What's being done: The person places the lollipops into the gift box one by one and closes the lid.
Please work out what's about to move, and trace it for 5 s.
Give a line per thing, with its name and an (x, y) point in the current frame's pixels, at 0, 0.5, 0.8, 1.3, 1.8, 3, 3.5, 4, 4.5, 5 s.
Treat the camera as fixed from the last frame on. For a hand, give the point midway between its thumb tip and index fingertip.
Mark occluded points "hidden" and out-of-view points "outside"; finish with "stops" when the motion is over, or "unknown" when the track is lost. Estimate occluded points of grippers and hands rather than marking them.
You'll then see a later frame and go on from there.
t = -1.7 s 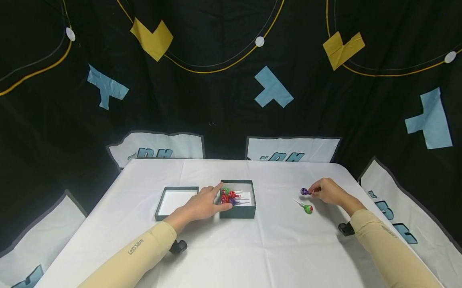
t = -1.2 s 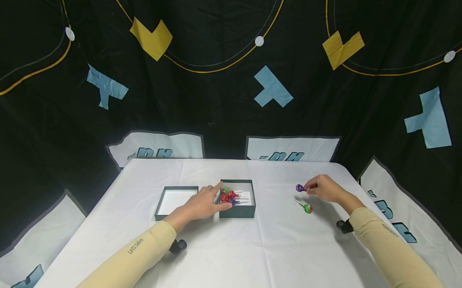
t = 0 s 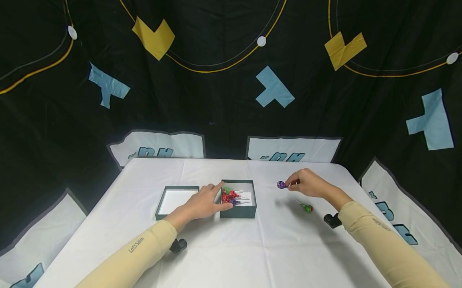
purple lollipop: (282, 185) (272, 184) (265, 184) (256, 183) (246, 184) (231, 198) stops
right hand: (281, 187) (271, 187) (264, 187) (255, 186) (246, 187) (232, 199) (233, 204) stops

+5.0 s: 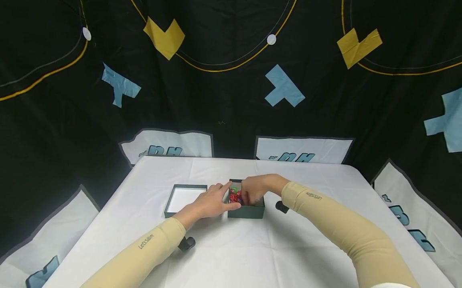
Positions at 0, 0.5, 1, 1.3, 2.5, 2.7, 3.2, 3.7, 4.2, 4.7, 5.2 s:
right hand: (244, 205) (246, 206) (246, 205) (246, 204) (275, 198) (282, 198) (291, 201) (294, 203) (298, 205) (307, 202) (313, 204)

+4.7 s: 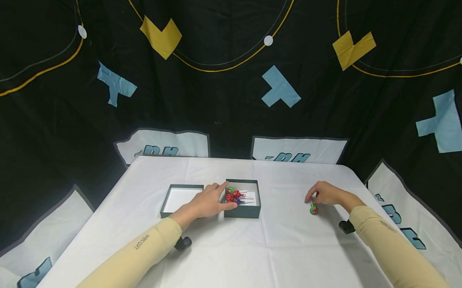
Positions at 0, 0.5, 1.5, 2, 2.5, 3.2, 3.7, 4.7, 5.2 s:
green and red lollipop: (314, 209) (315, 210) (315, 210) (313, 208) (311, 204) (304, 197) (297, 192) (279, 185) (269, 181)
right hand: (303, 202) (308, 203) (313, 207) (314, 208) (313, 207) (306, 201) (299, 196) (282, 190) (272, 186)

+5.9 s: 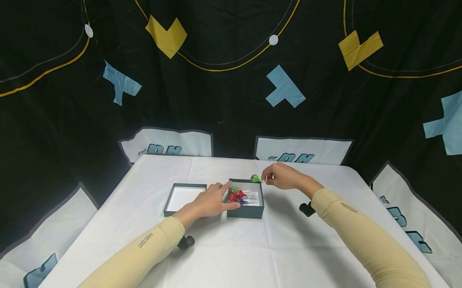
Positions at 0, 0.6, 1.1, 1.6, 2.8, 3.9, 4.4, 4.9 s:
green and red lollipop: (256, 178) (244, 180) (241, 185) (242, 187) stops
right hand: (258, 183) (247, 183) (245, 185) (244, 187) (242, 191) stops

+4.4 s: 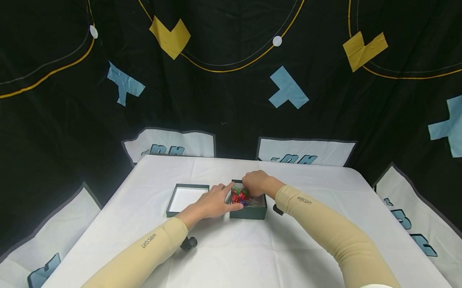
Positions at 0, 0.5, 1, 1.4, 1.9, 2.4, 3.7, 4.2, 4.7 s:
left hand: (233, 193) (232, 194) (233, 192) (226, 190) (207, 188) (188, 191) (172, 206) (170, 205) (172, 200)
right hand: (243, 192) (244, 193) (247, 189) (251, 187) (244, 189) (217, 194) (193, 211) (199, 209) (205, 202)

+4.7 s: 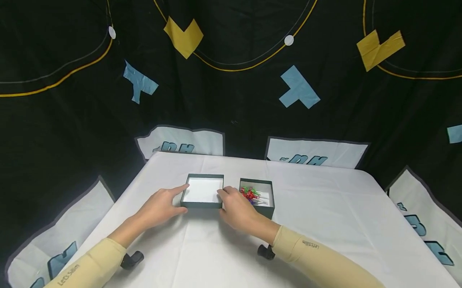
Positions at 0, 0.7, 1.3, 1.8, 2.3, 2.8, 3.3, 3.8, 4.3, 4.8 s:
dark green gift box lid: (203, 191) (228, 187) (245, 184) (254, 185) (258, 185) (260, 186) (259, 186) (258, 188) (256, 192) (256, 192)
left hand: (182, 196) (208, 186) (226, 181) (235, 174) (239, 165) (241, 166) (241, 167) (241, 172) stops
right hand: (214, 199) (238, 192) (255, 188) (265, 177) (269, 170) (270, 168) (269, 169) (268, 173) (266, 178) (264, 178)

